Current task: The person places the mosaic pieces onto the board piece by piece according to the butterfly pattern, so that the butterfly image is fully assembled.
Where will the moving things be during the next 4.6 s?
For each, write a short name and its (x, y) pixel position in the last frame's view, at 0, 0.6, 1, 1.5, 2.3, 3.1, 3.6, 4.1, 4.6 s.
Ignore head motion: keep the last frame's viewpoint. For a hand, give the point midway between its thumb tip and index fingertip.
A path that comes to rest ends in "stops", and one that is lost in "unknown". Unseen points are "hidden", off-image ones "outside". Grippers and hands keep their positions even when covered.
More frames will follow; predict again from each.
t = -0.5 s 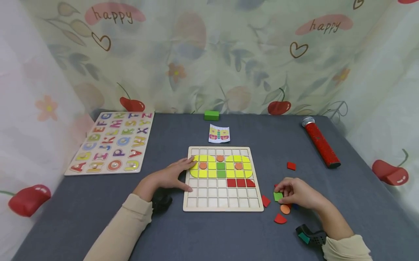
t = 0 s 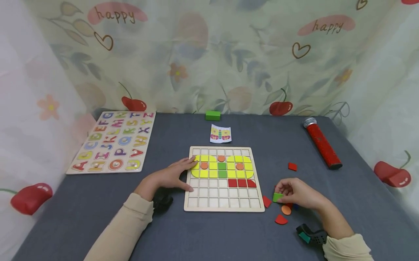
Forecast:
green square tile: (278, 197) (251, 185) (232, 181) (223, 182) stops
red square tile: (293, 167) (293, 167) (293, 167) (293, 167) (293, 167) (293, 166) (292, 165) (292, 167) (278, 167)
right hand: (273, 194) (249, 180) (231, 176) (223, 178) (244, 171) (280, 159) (286, 163) (287, 165) (274, 162)

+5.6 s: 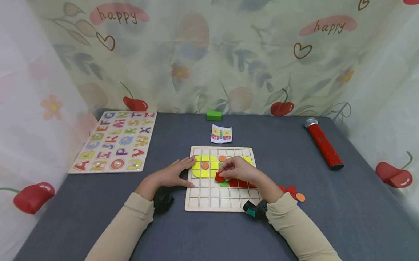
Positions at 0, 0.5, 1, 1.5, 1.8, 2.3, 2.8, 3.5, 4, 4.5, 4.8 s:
red square tile: (220, 177) (214, 182) stops
red square tile: (282, 188) (282, 188) (282, 188) (282, 188) (282, 188) (281, 188) (275, 185) (234, 173) (210, 178) (205, 182) (204, 183)
right hand: (219, 173) (213, 179) (226, 177) (256, 178) (271, 179) (277, 186) (271, 179) (232, 169) (210, 174) (204, 179) (206, 181)

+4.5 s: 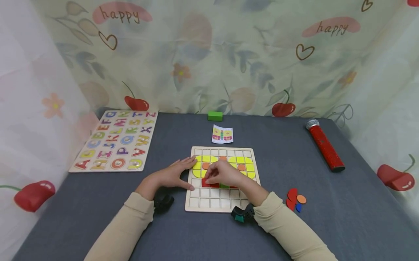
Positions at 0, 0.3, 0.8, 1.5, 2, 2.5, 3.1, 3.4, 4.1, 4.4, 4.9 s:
red quarter-circle tile: (268, 203) (268, 203) (268, 203) (267, 203) (270, 205) (273, 204) (245, 180) (220, 174) (196, 183) stops
right hand: (205, 179) (206, 182) (233, 181) (264, 197) (267, 202) (269, 202) (242, 176) (219, 171) (196, 178) (197, 180) (214, 179)

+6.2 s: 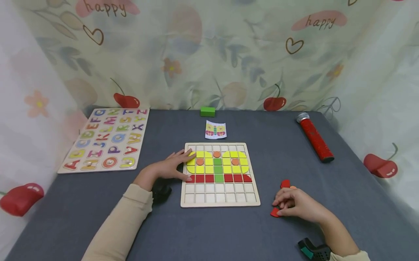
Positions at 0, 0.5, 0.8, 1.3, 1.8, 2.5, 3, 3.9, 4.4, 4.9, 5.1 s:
red quarter-circle tile: (275, 212) (275, 212) (266, 203) (223, 184) (191, 183) (186, 188) (189, 187) stops
orange round tile: (278, 201) (278, 201) (278, 201) (278, 201) (278, 201) (278, 201) (278, 201) (278, 201) (277, 201) (274, 199) (265, 192)
right hand: (272, 207) (272, 208) (263, 197) (224, 180) (195, 179) (186, 186) (190, 186) (252, 186) (273, 196) (269, 195) (261, 188)

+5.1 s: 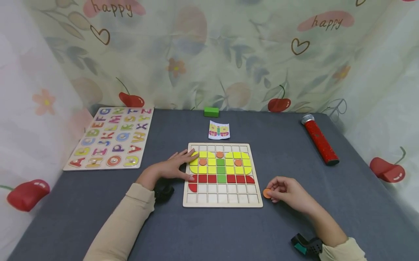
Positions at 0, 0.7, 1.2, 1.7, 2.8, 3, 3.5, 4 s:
orange round tile: (268, 194) (220, 182) (203, 187) stops
right hand: (263, 190) (219, 178) (202, 184) (208, 183) (272, 187) (281, 188) (285, 195) (282, 195)

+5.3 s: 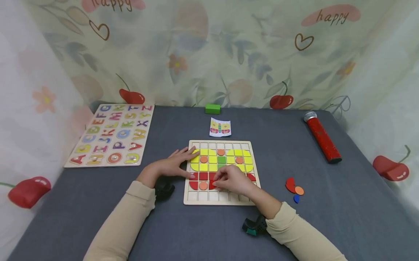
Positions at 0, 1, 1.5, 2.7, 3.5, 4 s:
small blue tile: (297, 199) hidden hidden (295, 197) (245, 183) (222, 185)
right hand: (213, 182) (252, 184) (287, 193) (290, 196) (243, 182) (222, 183)

